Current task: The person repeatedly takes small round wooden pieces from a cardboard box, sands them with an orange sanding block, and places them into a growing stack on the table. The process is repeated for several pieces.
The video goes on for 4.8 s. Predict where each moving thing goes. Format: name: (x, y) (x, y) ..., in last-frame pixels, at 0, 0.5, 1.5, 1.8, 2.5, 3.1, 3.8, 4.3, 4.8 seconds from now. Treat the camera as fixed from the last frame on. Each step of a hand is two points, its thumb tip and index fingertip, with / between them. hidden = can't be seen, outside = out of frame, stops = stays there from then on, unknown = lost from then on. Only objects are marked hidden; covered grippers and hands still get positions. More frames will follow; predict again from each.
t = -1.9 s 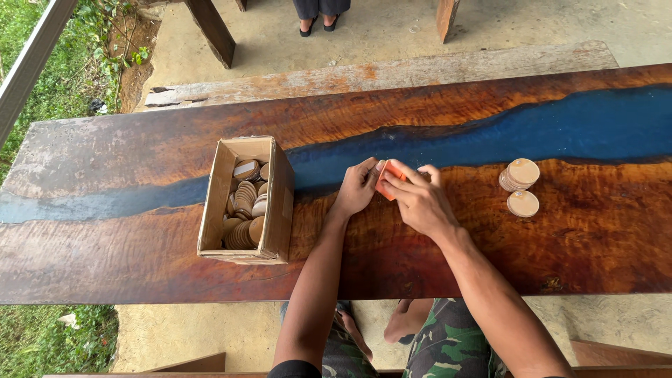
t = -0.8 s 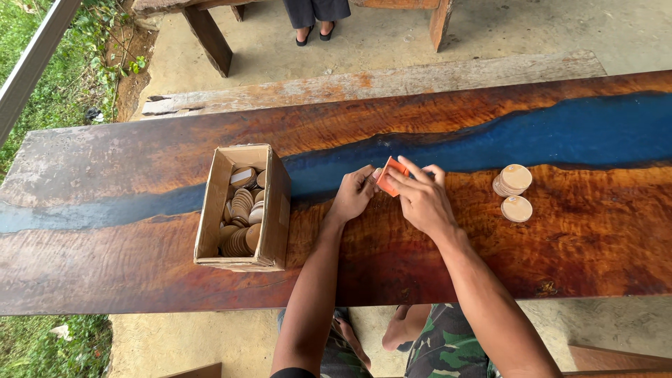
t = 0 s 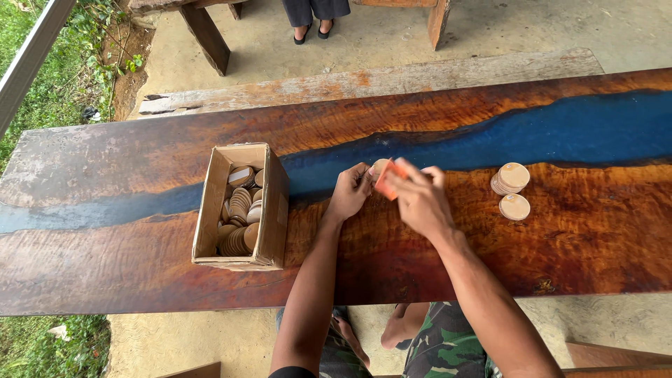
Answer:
orange sanding block: (391, 180) (397, 177) (407, 184) stops
round wooden disc: (380, 170) (379, 168) (391, 179) (415, 167) (527, 210) (515, 205) (521, 206) stops
left hand: (373, 169)/(374, 186) (372, 164)/(377, 181) (382, 174)/(383, 187) (377, 166)/(379, 184) (376, 164)/(377, 187) (375, 163)/(375, 186) (404, 167)/(401, 178) (403, 164)/(401, 177) (380, 168)/(380, 179)
right hand: (403, 191)/(385, 183) (410, 189)/(395, 180) (385, 193)/(391, 166) (401, 179)/(420, 153) (511, 216)/(537, 202) (500, 210)/(524, 198) (407, 187)/(413, 170) (269, 212)/(268, 204) (255, 215)/(258, 215)

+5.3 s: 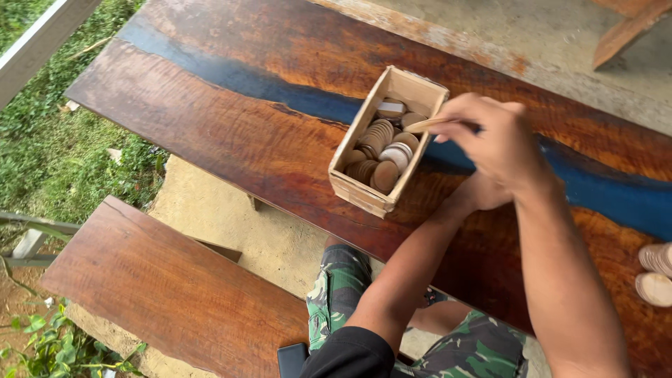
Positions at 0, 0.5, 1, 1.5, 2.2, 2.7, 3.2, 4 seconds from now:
round wooden disc: (425, 125) (555, 209) (554, 200) (547, 200) (559, 193) (559, 194) (558, 191) (548, 187)
left hand: (525, 177)/(523, 178) (559, 163)/(550, 188) (548, 199)/(543, 205) (548, 187)/(530, 208) (550, 187)/(540, 199) (547, 188)/(531, 202) (553, 191)/(530, 207) (536, 179)/(532, 195)
right hand: (426, 131)/(429, 125) (562, 207)/(558, 186) (562, 205)/(567, 187) (535, 217)/(558, 186) (554, 203)/(575, 184) (574, 200)/(582, 190) (547, 205)/(572, 181) (551, 207)/(566, 191)

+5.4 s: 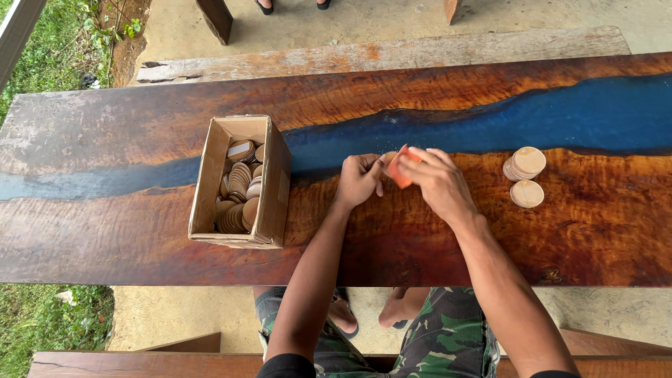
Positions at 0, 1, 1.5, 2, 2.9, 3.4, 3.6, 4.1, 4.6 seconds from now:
orange sanding block: (402, 167) (404, 162) (392, 175) (406, 157) (390, 169) (400, 159) (389, 174) (402, 162) (388, 179)
right hand: (414, 172)/(398, 168) (419, 173)/(400, 167) (410, 181)/(393, 176) (422, 169)/(403, 163) (411, 174)/(389, 173) (417, 170)/(397, 166) (411, 178)/(391, 177) (417, 173)/(399, 165) (412, 182)/(389, 179)

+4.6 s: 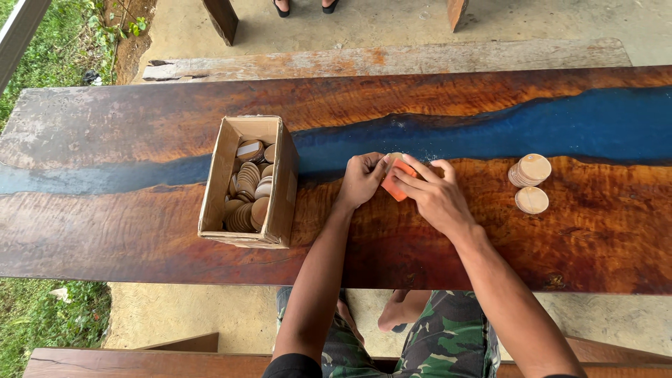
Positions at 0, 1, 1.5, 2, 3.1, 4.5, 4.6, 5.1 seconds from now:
orange sanding block: (398, 180) (397, 179) (404, 166) (398, 179) (396, 173) (408, 164) (409, 169) (399, 175)
right hand: (418, 184)/(396, 181) (417, 182)/(395, 182) (419, 177)/(402, 170) (415, 184)/(400, 182) (413, 181)/(398, 174) (423, 177)/(405, 170) (425, 180)/(405, 173) (418, 183)/(400, 177)

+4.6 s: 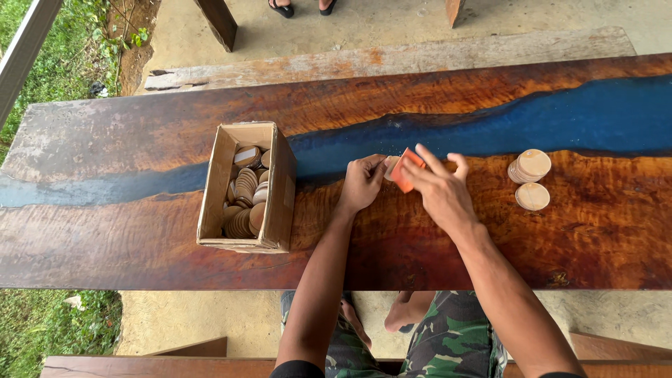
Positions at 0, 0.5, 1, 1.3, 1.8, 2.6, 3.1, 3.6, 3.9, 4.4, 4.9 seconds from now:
orange sanding block: (406, 169) (397, 176) (404, 167) (404, 165) (396, 178) (392, 179) (403, 167) (392, 178) (400, 169) (390, 182) (400, 168)
left hand: (388, 159)/(395, 169) (387, 160)/(394, 172) (386, 157)/(390, 174) (385, 158)/(388, 174) (384, 158)/(388, 173) (384, 156)/(388, 172) (382, 156)/(385, 174) (382, 156)/(384, 175) (383, 157)/(383, 176) (383, 157)/(386, 176) (388, 159)/(391, 175)
right hand: (423, 180)/(403, 173) (417, 184)/(398, 178) (421, 179)/(402, 172) (421, 178)/(402, 172) (417, 185)/(397, 181) (409, 186)/(392, 180) (420, 181)/(401, 173) (411, 186)/(394, 182) (416, 182)/(398, 172) (409, 186)/(391, 183) (418, 178)/(397, 169)

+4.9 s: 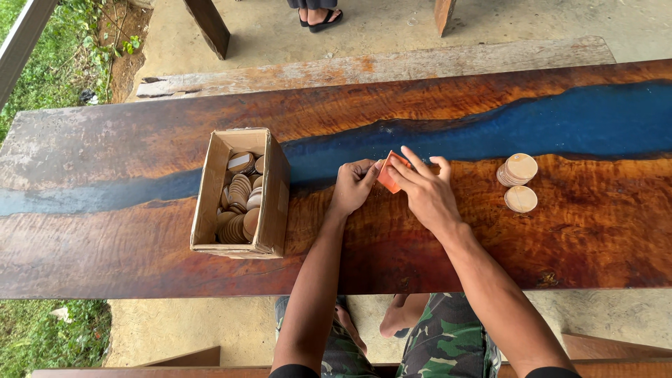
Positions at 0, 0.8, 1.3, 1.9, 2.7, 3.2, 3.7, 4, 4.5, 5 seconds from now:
orange sanding block: (393, 172) (393, 182) (392, 174) (387, 184) (389, 176) (396, 173) (382, 182) (383, 182) (396, 171) (385, 182)

